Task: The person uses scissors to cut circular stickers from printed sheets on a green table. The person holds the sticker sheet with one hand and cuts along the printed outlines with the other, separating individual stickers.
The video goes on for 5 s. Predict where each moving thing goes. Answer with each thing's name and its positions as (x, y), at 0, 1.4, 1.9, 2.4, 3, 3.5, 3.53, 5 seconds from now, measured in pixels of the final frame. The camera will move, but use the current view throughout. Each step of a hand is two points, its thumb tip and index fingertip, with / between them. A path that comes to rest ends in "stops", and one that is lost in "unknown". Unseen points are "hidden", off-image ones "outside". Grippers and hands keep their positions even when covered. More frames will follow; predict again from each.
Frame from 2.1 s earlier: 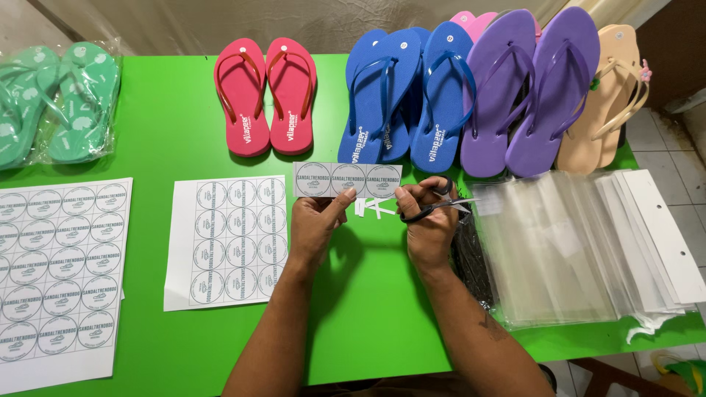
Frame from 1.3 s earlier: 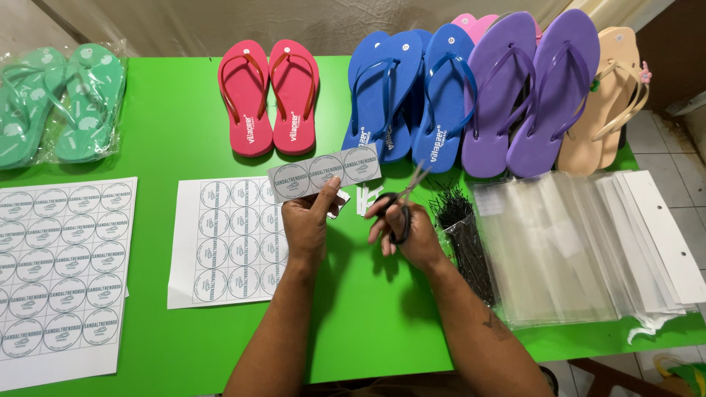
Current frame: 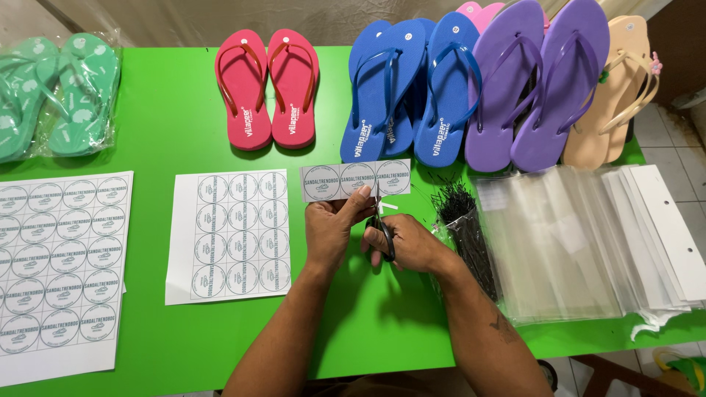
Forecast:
left hand: (362, 189)/(366, 192) (359, 188)/(363, 187) (359, 187)/(361, 184) (359, 187)/(363, 185) (358, 186)/(362, 183) (350, 182)/(352, 181) (350, 183)/(353, 182) (357, 187)/(361, 189)

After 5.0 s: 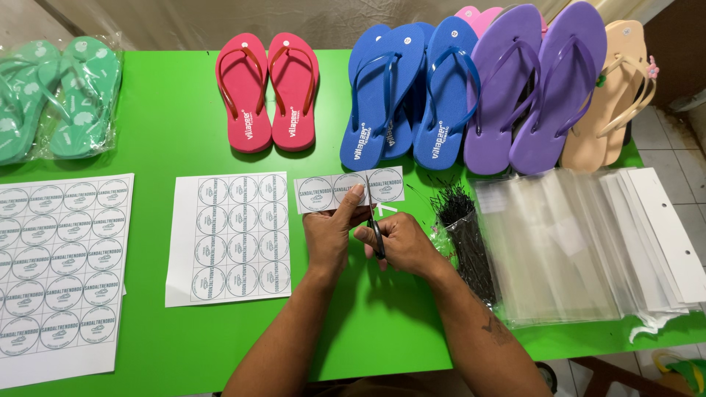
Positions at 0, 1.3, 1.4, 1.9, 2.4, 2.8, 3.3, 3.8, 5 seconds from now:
printed sticker strip: (349, 190) (347, 192) (348, 193) (354, 197) (354, 196) (354, 197) (353, 197) (353, 196) (322, 198)

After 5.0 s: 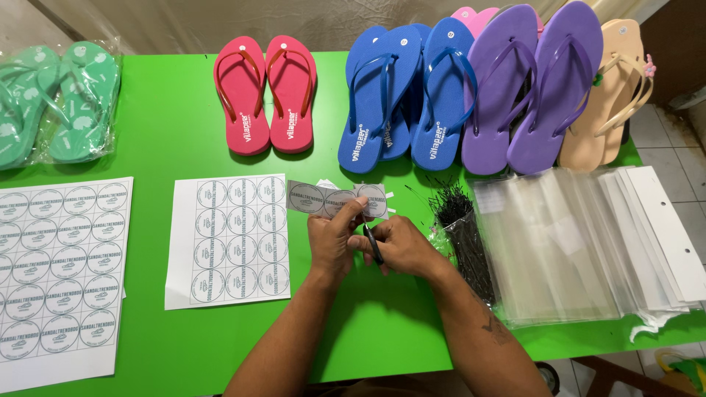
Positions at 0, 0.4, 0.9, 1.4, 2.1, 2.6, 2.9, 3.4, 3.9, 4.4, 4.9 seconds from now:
black-handled scissors: (367, 232) (362, 234) (423, 198) (414, 200) (402, 201) (399, 201) (399, 201) (396, 203) (404, 203) (413, 201) (443, 195)
printed sticker strip: (320, 200) (269, 199) (305, 193) (317, 188) (329, 175) (300, 164) (300, 163) (297, 162) (324, 165) (351, 183) (376, 188)
single square-cut sticker: (371, 200) (328, 172) (356, 181) (333, 196) (329, 197) (329, 197) (329, 197) (329, 197) hidden hidden hidden
left hand: (358, 200)/(358, 201) (311, 181)/(304, 179) (341, 187)/(334, 185) (314, 185)/(314, 175) (312, 181)/(310, 180) (299, 185)/(297, 186) (301, 184)/(297, 185) (301, 178)/(300, 186) (331, 185)/(336, 212) (346, 188)/(356, 191) (362, 195)/(365, 192)
right hand: (351, 242)/(370, 260) (348, 255)/(369, 266) (381, 201)/(392, 182) (376, 201)/(385, 188) (369, 206)/(372, 197) (377, 201)/(364, 200) (378, 200)/(364, 199) (372, 205)/(358, 200) (371, 205)/(381, 195) (381, 205)/(401, 192) (416, 186)/(436, 176)

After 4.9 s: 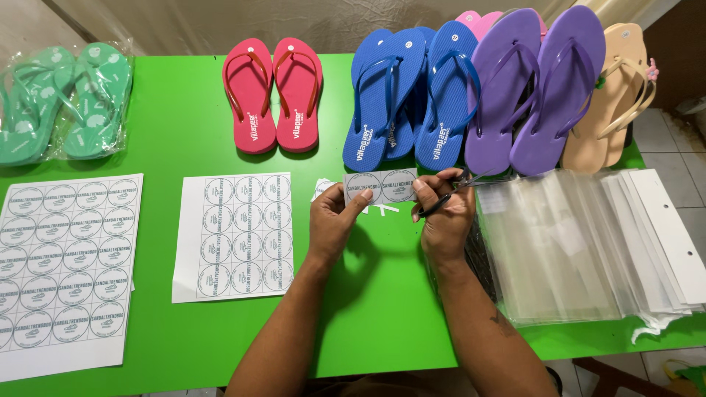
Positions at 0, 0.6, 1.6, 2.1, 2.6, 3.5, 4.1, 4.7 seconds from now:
black-handled scissors: (447, 194) (378, 218) (374, 223) stops
printed sticker strip: (381, 186) (335, 165) (367, 182) (368, 182) (368, 181) (364, 181) stops
left hand: (367, 193)/(369, 190) (326, 175)/(329, 174) (358, 187)/(359, 183) (357, 187)/(360, 186) (358, 187)/(361, 185) (356, 187)/(358, 184) stops
right hand: (420, 184)/(440, 175) (381, 222)/(359, 242) (365, 234)/(369, 253) (364, 232)/(370, 254) (363, 231)/(370, 254) (361, 232)/(374, 256) stops

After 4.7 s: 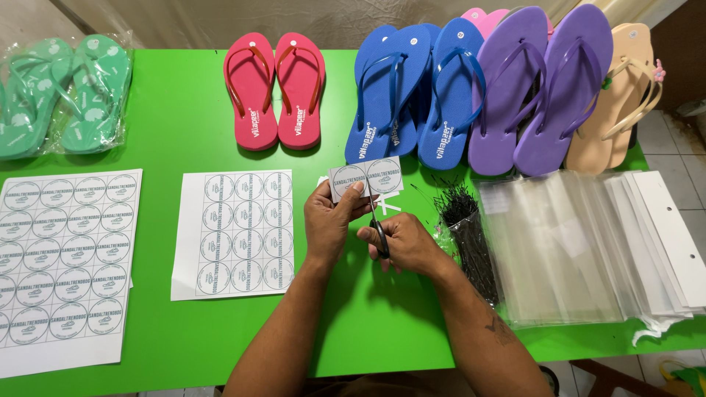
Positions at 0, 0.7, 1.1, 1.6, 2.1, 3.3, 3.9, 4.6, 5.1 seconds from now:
printed sticker strip: (365, 179) (362, 181) (368, 185) (369, 186) (368, 186) (366, 187) (369, 193) (367, 193) (362, 195)
left hand: (357, 184)/(358, 180) (351, 179)/(354, 177) (357, 183)/(357, 184) (358, 183)/(358, 184) (357, 183)/(357, 184) (353, 181)/(355, 184) (358, 185)/(358, 190) (367, 189)/(353, 182) (369, 192)/(352, 181)

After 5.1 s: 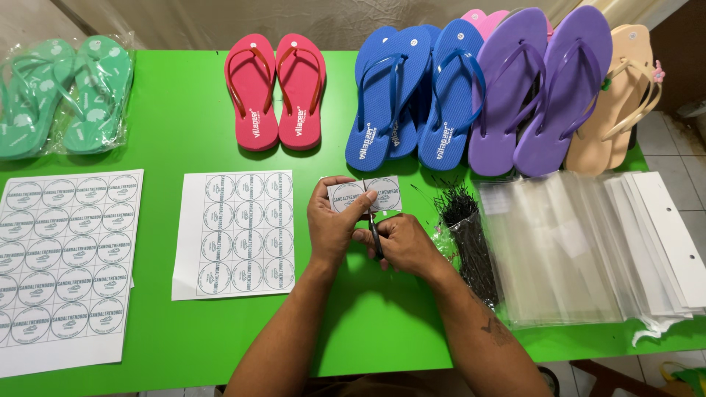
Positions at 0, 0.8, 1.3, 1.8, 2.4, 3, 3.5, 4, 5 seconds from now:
black-handled scissors: (373, 226) (363, 234) (385, 214) (395, 204) (394, 204) (393, 203) (410, 206) (414, 203) (374, 229)
printed sticker strip: (362, 195) (309, 189) (289, 181) (308, 183) (310, 184) (310, 184) (351, 203) (366, 191) (352, 182)
single square-cut sticker: hidden (343, 172) (321, 163) (339, 189) (338, 194) (335, 193) (335, 193) hidden hidden
left hand: (369, 193)/(352, 181) (330, 178)/(312, 169) (306, 170)/(298, 165) (323, 183)/(320, 178) (324, 186)/(319, 181) (321, 184)/(313, 181) (359, 217)/(341, 169) (356, 193)/(340, 165) (350, 189)/(345, 195)
right hand: (356, 235)/(376, 256) (348, 252)/(376, 266) (364, 223)/(373, 237) (376, 207)/(376, 226) (377, 206)/(376, 226) (374, 208)/(375, 228) (374, 208)/(386, 190) (383, 205)/(400, 187) (364, 240)/(367, 254)

